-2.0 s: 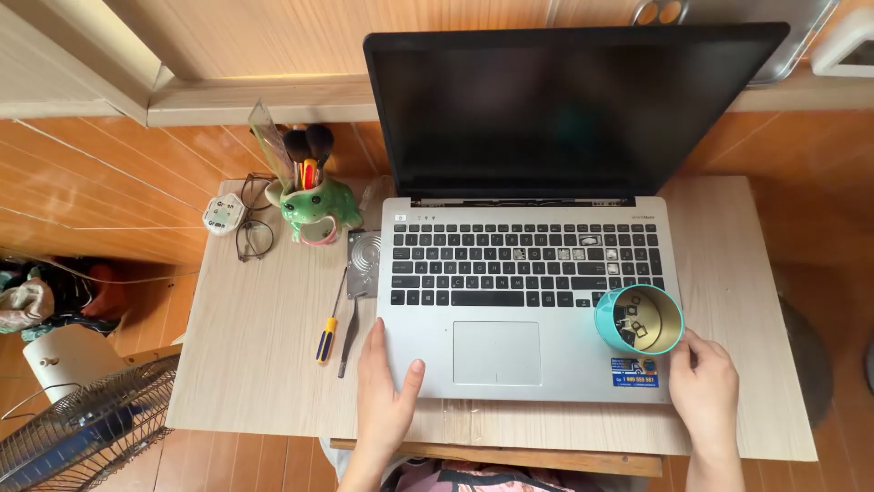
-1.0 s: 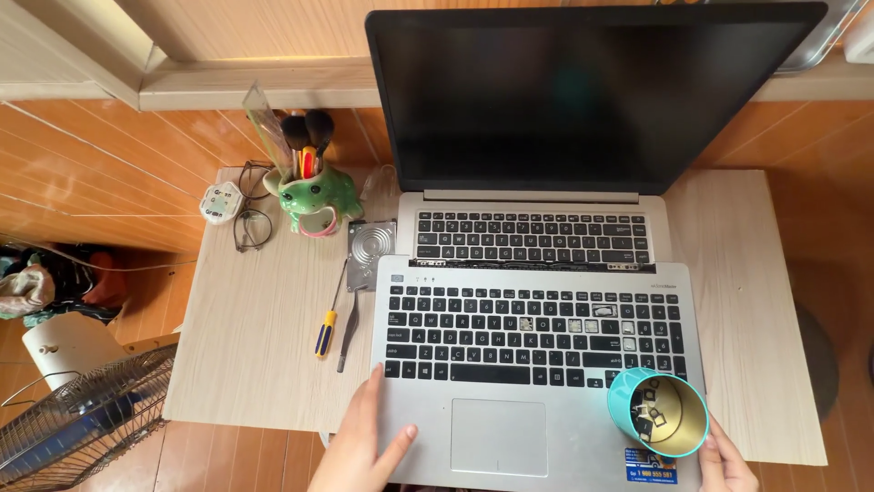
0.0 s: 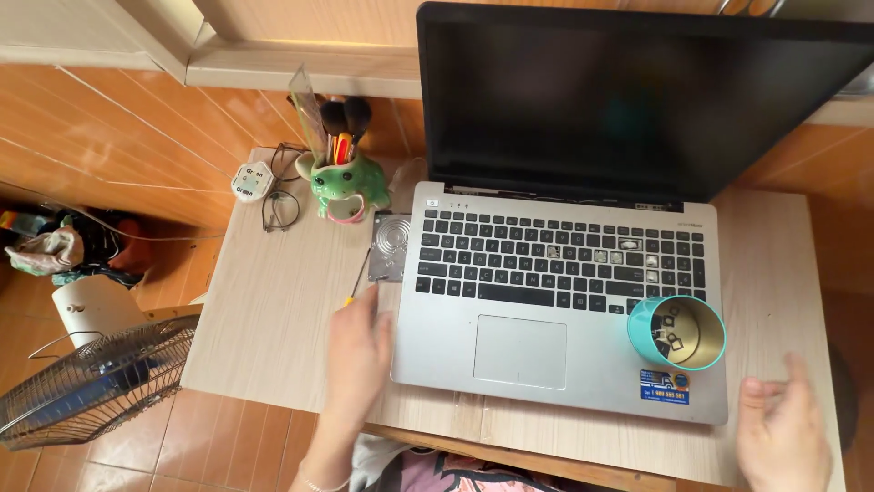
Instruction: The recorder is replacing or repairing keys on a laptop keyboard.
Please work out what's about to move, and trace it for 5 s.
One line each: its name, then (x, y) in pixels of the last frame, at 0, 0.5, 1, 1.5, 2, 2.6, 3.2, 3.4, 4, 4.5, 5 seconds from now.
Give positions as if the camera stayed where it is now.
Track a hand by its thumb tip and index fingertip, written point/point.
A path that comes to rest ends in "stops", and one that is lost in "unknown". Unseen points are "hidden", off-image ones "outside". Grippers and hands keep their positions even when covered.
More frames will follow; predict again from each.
teal round tin: (677, 332) (660, 332) (606, 351) (591, 363) (584, 348) (563, 350) (565, 349) (562, 354) (585, 347) (608, 344) (586, 352)
curved metal tweezers: (372, 311) (366, 315) (435, 311) (470, 350) (486, 376) (537, 382) (521, 351) (494, 335) (461, 324) (414, 308) (523, 388)
black square keycap: hidden hidden hidden hidden hidden hidden hidden hidden (520, 339) (464, 323) (472, 320)
left hand: (393, 319)/(372, 285) (368, 333)/(358, 326) (414, 342)/(407, 303) (477, 354)/(489, 348) (495, 367)/(501, 356) (534, 388)/(550, 362) (521, 357)/(524, 344) (481, 320)/(500, 331) (446, 312)/(465, 318) (410, 298)/(420, 306) (543, 400)/(545, 374)
right hand: (740, 378)/(788, 359) (633, 360)/(740, 288) (562, 372)/(691, 336) (550, 381)/(628, 334) (544, 363)/(647, 328) (529, 366)/(610, 330) (529, 364)/(615, 329) (527, 370)/(611, 336) (542, 368)/(635, 328) (566, 359)/(677, 329) (547, 365)/(626, 328)

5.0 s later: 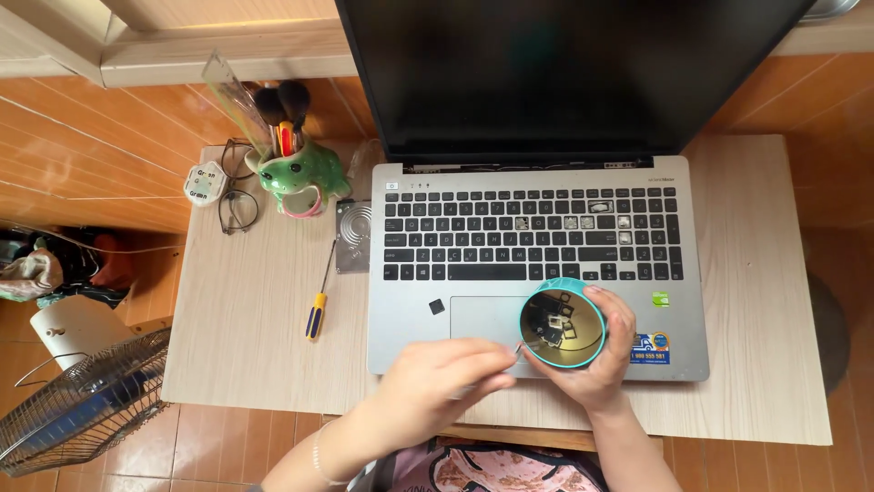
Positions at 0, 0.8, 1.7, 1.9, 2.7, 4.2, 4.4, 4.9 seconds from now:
curved metal tweezers: (486, 374) (522, 352) (532, 355) (513, 330) (542, 353) (525, 343) (530, 338) (526, 332)
left hand: (508, 384)/(509, 358) (534, 356)/(530, 340) (541, 359)/(537, 346) (526, 335)/(522, 325) (553, 357)/(547, 342) (546, 354)/(545, 338) (548, 350)/(546, 333) (546, 357)/(543, 340)
right hand: (523, 341)/(596, 298) (515, 354)/(598, 319) (516, 351)/(601, 311) (516, 344)/(601, 313) (519, 345)/(594, 316) (515, 352)/(597, 313) (515, 351)/(596, 319) (512, 351)/(592, 333)

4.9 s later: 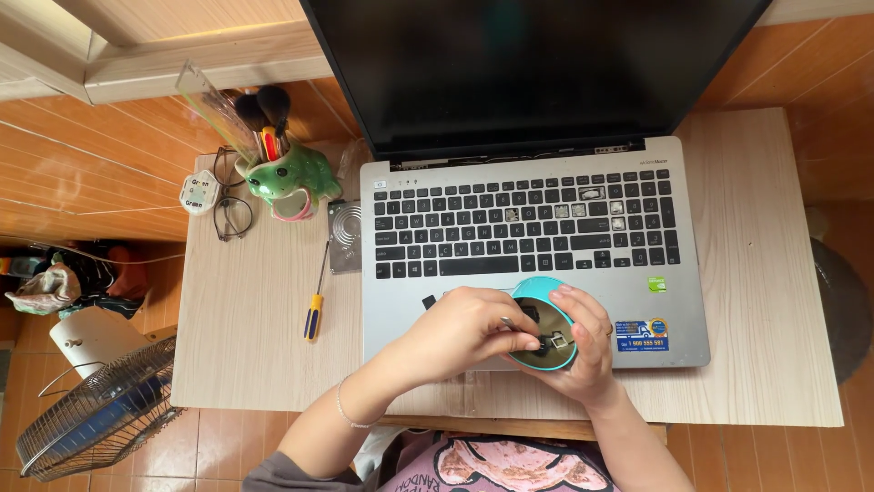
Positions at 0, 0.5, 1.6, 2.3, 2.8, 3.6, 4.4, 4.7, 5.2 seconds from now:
curved metal tweezers: (512, 325) (500, 346) (482, 315) (356, 305) (394, 342) (391, 323) (349, 309) (389, 369) (426, 363)
black square keycap: (429, 301) (429, 301) (429, 301) (429, 301) (429, 301) (429, 309) (428, 364) (429, 361) (423, 325)
black square keycap: hidden hidden (548, 351) (408, 310) stops
left hand: (533, 349)/(530, 333) (516, 368)/(520, 352) (477, 299)/(491, 307) (358, 298)/(367, 298) (405, 354)/(395, 340) (396, 321)/(399, 316) (337, 297)/(350, 298) (403, 369)/(404, 366) (442, 368)/(439, 351)
right hand: (503, 345)/(576, 324) (503, 356)/(576, 326) (509, 351)/(584, 311) (521, 352)/(614, 309) (515, 358)/(599, 314) (515, 354)/(592, 307) (514, 354)/(592, 308) (512, 354)/(591, 310) (507, 354)/(584, 316)

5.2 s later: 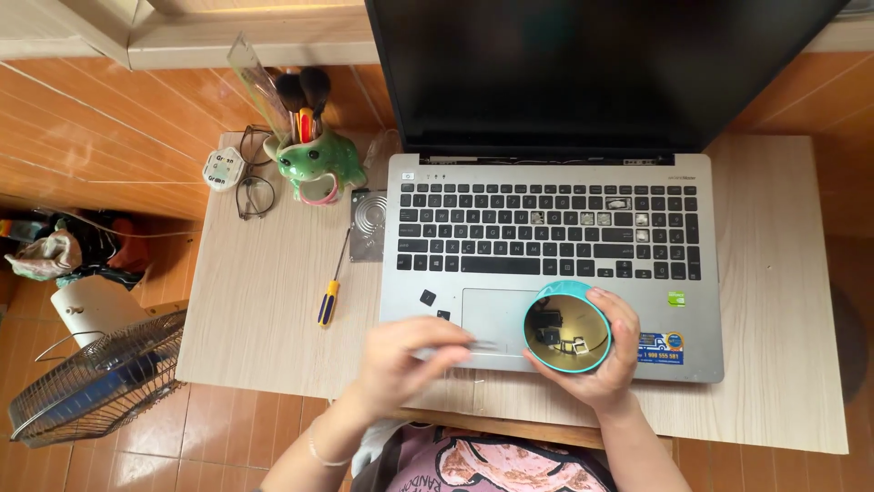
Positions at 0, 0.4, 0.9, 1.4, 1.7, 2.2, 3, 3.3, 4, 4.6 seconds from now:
teal round tin: (568, 327) (567, 326) (565, 328) (566, 321) (568, 321) (566, 324) (565, 325) (565, 325) (594, 308) (632, 292)
curved metal tweezers: (451, 347) (528, 332) (526, 319) (555, 381) (557, 376) (543, 356) (531, 345) (530, 334) (482, 298) (494, 311)
black square keycap: hidden hidden hidden hidden hidden hidden hidden hidden (524, 318) (529, 336)
left hand: (467, 353)/(465, 337) (548, 346)/(540, 330) (552, 336)/(545, 328) (546, 389)/(563, 370) (561, 393)/(563, 365) (539, 353)/(548, 327) (552, 352)/(549, 335) (545, 341)/(542, 328) (463, 277)/(483, 291) (472, 286)/(490, 303)
right hand: (527, 348)/(616, 314) (526, 348)/(609, 323) (523, 344)/(600, 331) (543, 383)/(602, 314) (543, 372)/(604, 314) (527, 346)/(602, 320) (524, 346)/(604, 322) (525, 344)/(604, 322) (542, 331)/(641, 288) (595, 321)/(717, 298)

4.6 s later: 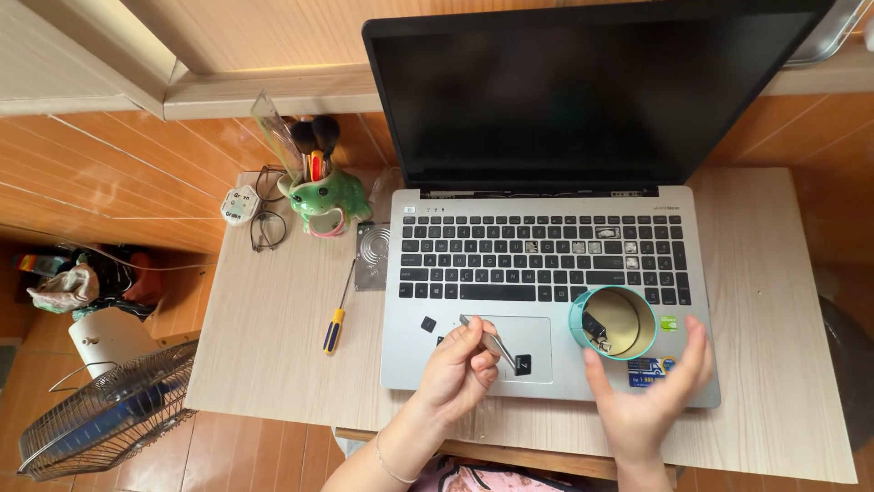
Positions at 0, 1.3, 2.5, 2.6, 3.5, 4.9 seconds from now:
curved metal tweezers: (490, 340) (441, 334) (360, 328) (364, 325) (385, 337) (384, 332)
black square keycap: (523, 364) (525, 332) (504, 307) stops
left hand: (470, 317)/(487, 332) (424, 327)/(443, 329) (336, 324)/(360, 322) (339, 322)/(362, 321) (366, 329)/(384, 330) (366, 326)/(381, 325)
right hand: (587, 350)/(695, 325) (548, 338)/(540, 328) (578, 328)/(592, 317) (609, 333)/(650, 310) (690, 354)/(749, 345) (622, 244)/(631, 244)

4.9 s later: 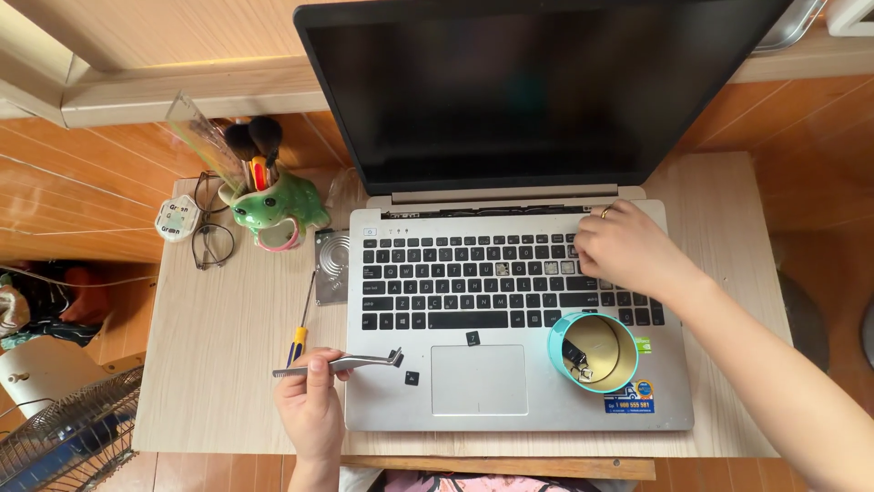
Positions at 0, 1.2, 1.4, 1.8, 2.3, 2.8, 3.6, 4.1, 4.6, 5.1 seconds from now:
silver laptop keyboard panel: (513, 312) (513, 312) (513, 312) (513, 312) (524, 311) (519, 357) (521, 325) (507, 320) (510, 313) (510, 313)
curved metal tweezers: (340, 364) (315, 382) (313, 383) (333, 383) (363, 383) (358, 434) (353, 392) (333, 390) (320, 386) (351, 410)
black rectangular key hinge clip: hidden (587, 250) (556, 288) (490, 369) (482, 368) stops
left hand: (320, 359)/(337, 354) (290, 381)/(310, 374) (287, 382)/(308, 376) (304, 376)/(326, 373) (337, 376)/(357, 379) (337, 419)/(353, 423) (330, 385)/(350, 386) (302, 386)/(326, 383) (294, 384)/(313, 381) (356, 407)/(352, 401)
right hand: (585, 252)/(594, 253) (587, 258)/(595, 254) (574, 304)/(576, 302) (515, 382)/(517, 380) (660, 363)/(686, 368) (658, 407)/(678, 395) (658, 381)/(685, 370) (576, 413)/(617, 332) (590, 369)/(604, 348) (572, 371)/(575, 346)

